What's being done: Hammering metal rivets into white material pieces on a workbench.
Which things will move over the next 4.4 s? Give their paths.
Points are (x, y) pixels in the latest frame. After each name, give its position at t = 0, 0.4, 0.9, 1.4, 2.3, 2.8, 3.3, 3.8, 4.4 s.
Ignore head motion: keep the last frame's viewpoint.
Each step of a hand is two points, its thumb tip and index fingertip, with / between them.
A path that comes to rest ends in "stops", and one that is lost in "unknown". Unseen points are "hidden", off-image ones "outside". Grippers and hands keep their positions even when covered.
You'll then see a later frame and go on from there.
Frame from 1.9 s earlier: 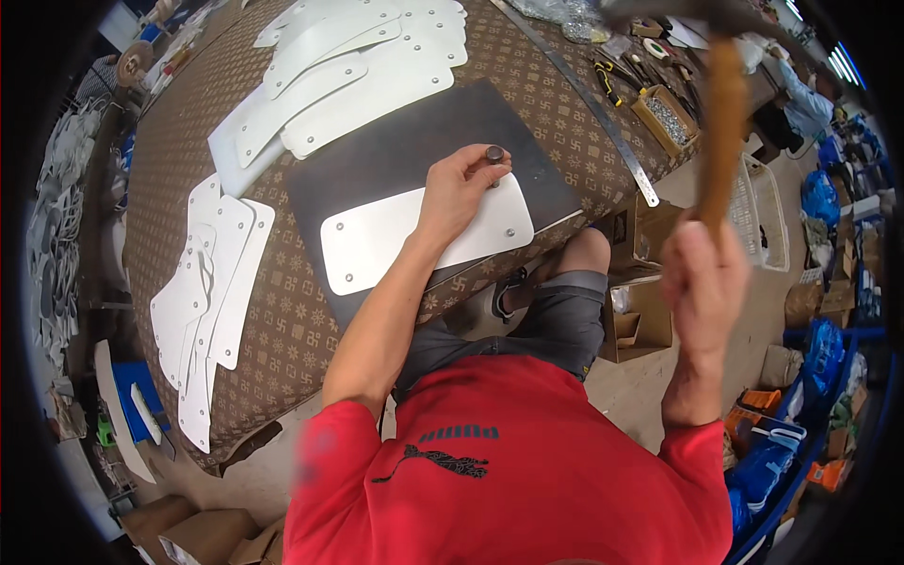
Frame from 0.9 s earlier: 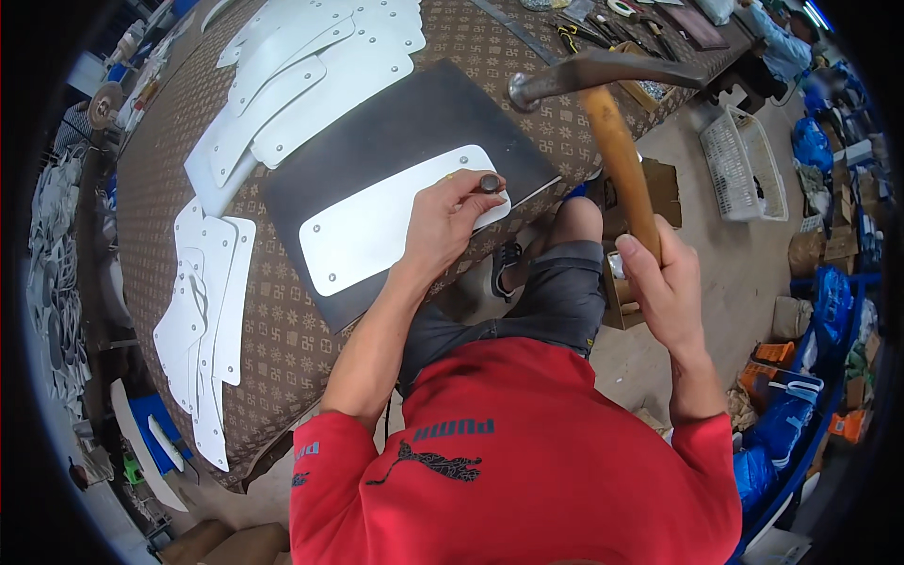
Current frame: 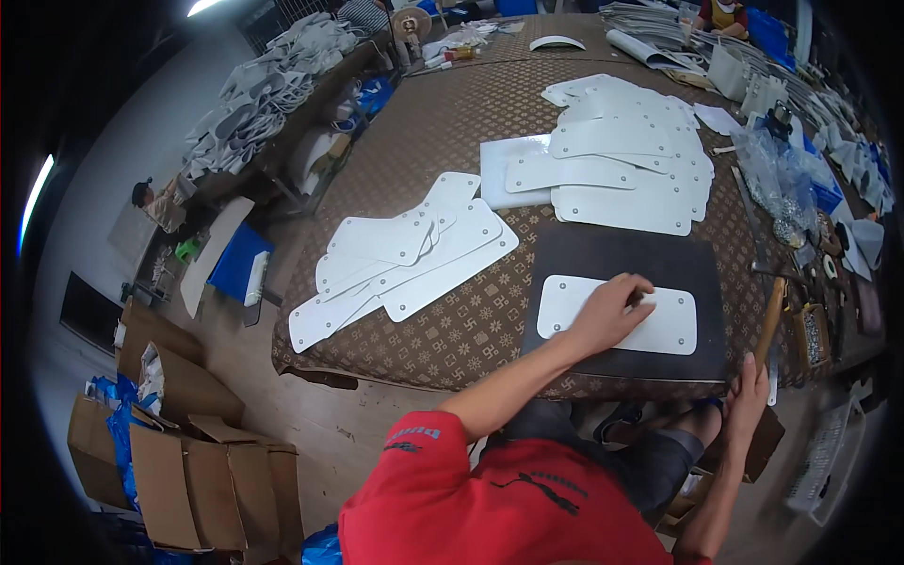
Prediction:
wooden-handled hammer: (770, 322) (767, 304) (778, 314) (777, 308) (780, 312) (705, 289) (634, 289) (718, 282) (773, 309)
metal rivet punch: (636, 297) hidden hidden hidden (642, 331) (559, 270) (568, 266) (567, 312) (599, 281)
white riveted panel: (619, 315) (603, 351) (611, 156) (594, 164) stops
white riveted panel: (370, 247) (370, 247) (370, 247) (380, 241) (620, 314) stops
left hand: (651, 308)/(646, 286) (574, 386)/(601, 364) (562, 209)/(570, 194) (379, 261)/(393, 235) (632, 343)/(638, 327) (564, 282)/(564, 270) (570, 283)/(567, 273) (572, 329)/(572, 319) (606, 297)/(606, 288)
right hand: (752, 354)/(744, 373) (750, 327)/(744, 342) (760, 334)/(751, 350) (758, 329)/(750, 344) (759, 330)/(754, 347) (695, 334)/(690, 356) (644, 343)/(653, 355) (696, 363)/(697, 385) (729, 374)/(721, 387)

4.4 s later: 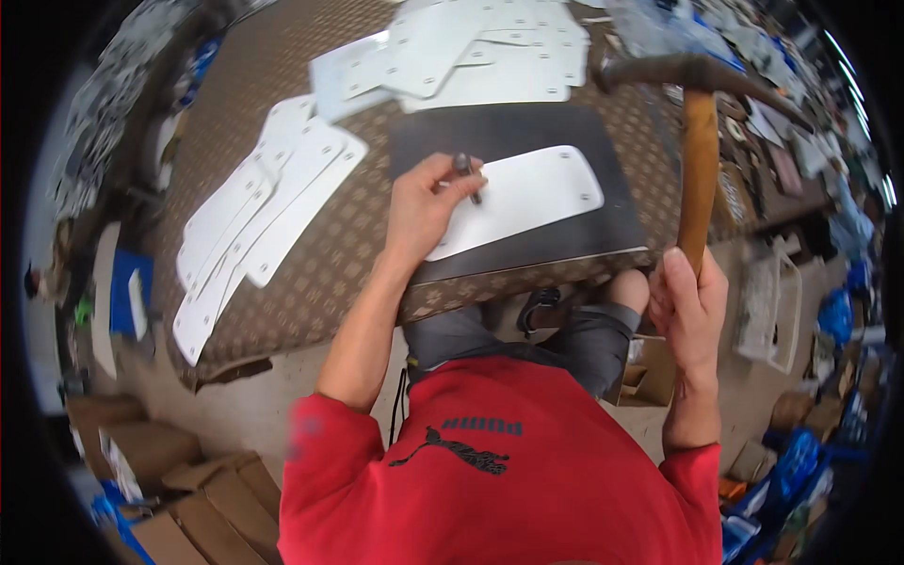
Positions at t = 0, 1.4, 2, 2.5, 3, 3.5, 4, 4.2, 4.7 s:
wooden-handled hammer: (699, 169) (796, 184) (717, 188) (670, 159) (678, 167) stops
metal rivet punch: (466, 172) (588, 175) (565, 160) (485, 108) (395, 64) (232, 227) (275, 210) (298, 202) (376, 179)
white riveted panel: (511, 199) (511, 199) (490, 203) (498, 249) (436, 8) (395, 28) stops
white riveted panel: (222, 226) (222, 226) (222, 226) (222, 226) (222, 226) (218, 218) (424, 116) (485, 211) (499, 223)
left hand: (480, 188)/(477, 177) (593, 191)/(593, 182) (579, 170)/(576, 171) (502, 297)/(517, 261) (380, 65)/(390, 44) (237, 227)/(234, 217) (385, 158)/(400, 121) (530, 233)/(543, 208) (398, 194)/(396, 179)
right hand: (660, 249)/(653, 265) (761, 243)/(747, 260) (699, 240)/(694, 261) (657, 188)/(654, 209) stops

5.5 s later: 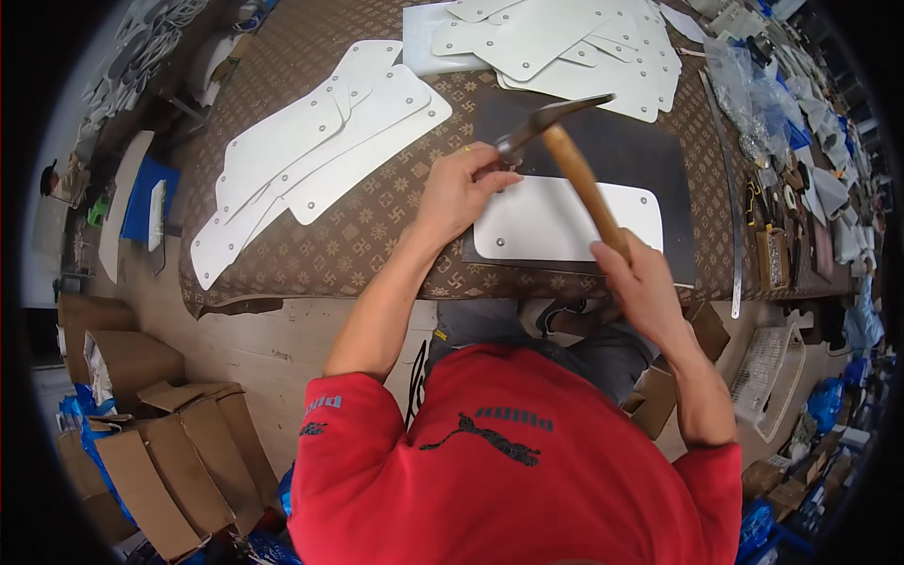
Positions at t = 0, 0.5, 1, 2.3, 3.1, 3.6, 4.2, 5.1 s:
wooden-handled hammer: (582, 184) (675, 209) (615, 239) (733, 252) (719, 290) (730, 211) (730, 208) (717, 205)
metal rivet punch: (504, 153) (498, 212) (504, 220) (650, 179) (660, 239) (574, 276) hidden hidden
white riveted panel: (568, 220) (568, 220) (568, 220) (568, 220) (568, 220) (566, 219) outside hidden
white riveted panel: (281, 143) (281, 143) (281, 143) (281, 143) (281, 143) (281, 143) (281, 143) (288, 102)
left hand: (510, 183)/(509, 167) (503, 234)/(509, 216) (502, 236)/(507, 222) (650, 195)/(651, 183) (658, 242)/(662, 233) (578, 277)/(581, 238) (538, 24)/outside (259, 123)/(255, 114)
right hand: (599, 249)/(605, 260) (657, 291)/(654, 298) (621, 298)/(630, 314) (715, 305)/(710, 322) (706, 335)/(701, 360) (713, 244)/(707, 265) (705, 226)/(700, 242) (695, 226)/(687, 240)

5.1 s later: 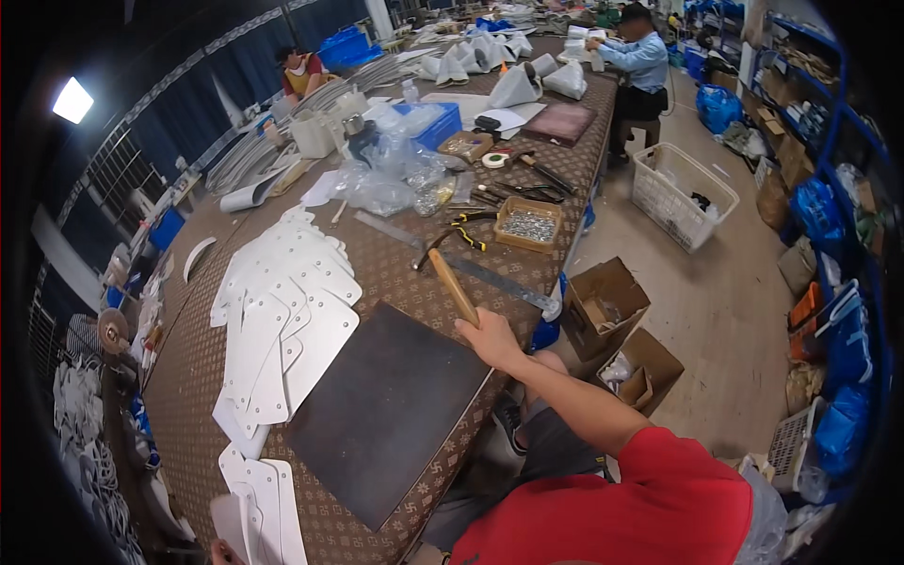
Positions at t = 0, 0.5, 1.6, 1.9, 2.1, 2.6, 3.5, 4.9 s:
wooden-handled hammer: (452, 285) (446, 288) (383, 388) (362, 422) (368, 380) (403, 346) (489, 261) (480, 355)
metal rivet punch: hidden (417, 453) (326, 461) (336, 467) (321, 478) (363, 489) (381, 365) (428, 370)
white riveted panel: (229, 525) (383, 442) stops
left hand: (230, 545)/(223, 541) (409, 459)/(409, 442) (343, 467)/(334, 462) (339, 469)/(331, 464) (334, 477)/(327, 472) (375, 494)/(367, 488) (391, 365)/(387, 359) (434, 380)/(430, 375)
right hand: (459, 322)/(473, 328) (454, 324)/(465, 329) (360, 412)/(365, 427) (406, 451)/(425, 450) (418, 427)/(437, 435) (502, 457)/(460, 457) (518, 345)/(530, 358) (515, 394)/(539, 399)

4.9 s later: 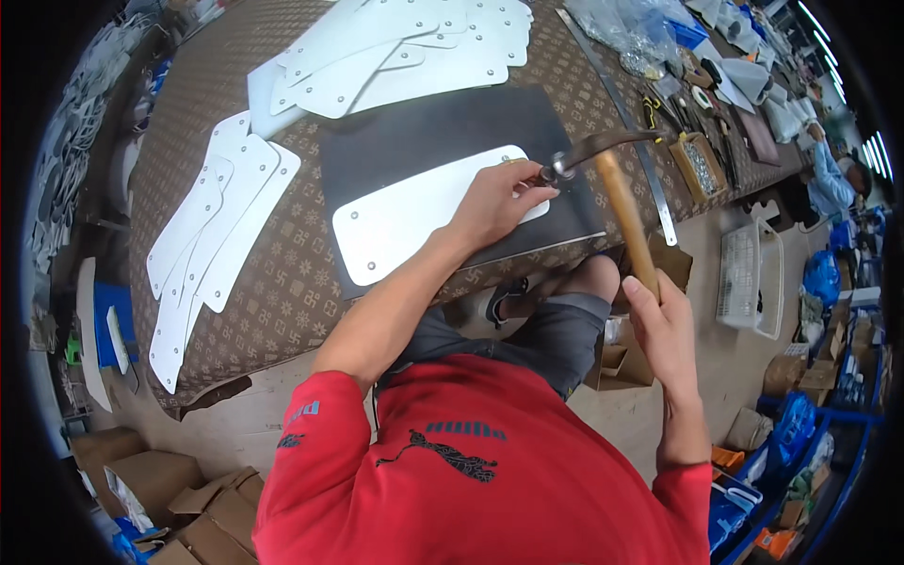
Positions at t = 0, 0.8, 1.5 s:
wooden-handled hammer: (624, 212) (629, 128) (648, 132)
metal rivet punch: (545, 177) (304, 183) (182, 209)
white riveted panel: (435, 213) (440, 209) (400, 18)
left hand: (543, 190)/(540, 183) (374, 260)/(391, 227) (196, 203)/(187, 203)
right hand: (623, 275)/(632, 298) (615, 160)/(611, 178) (630, 165)/(626, 183)

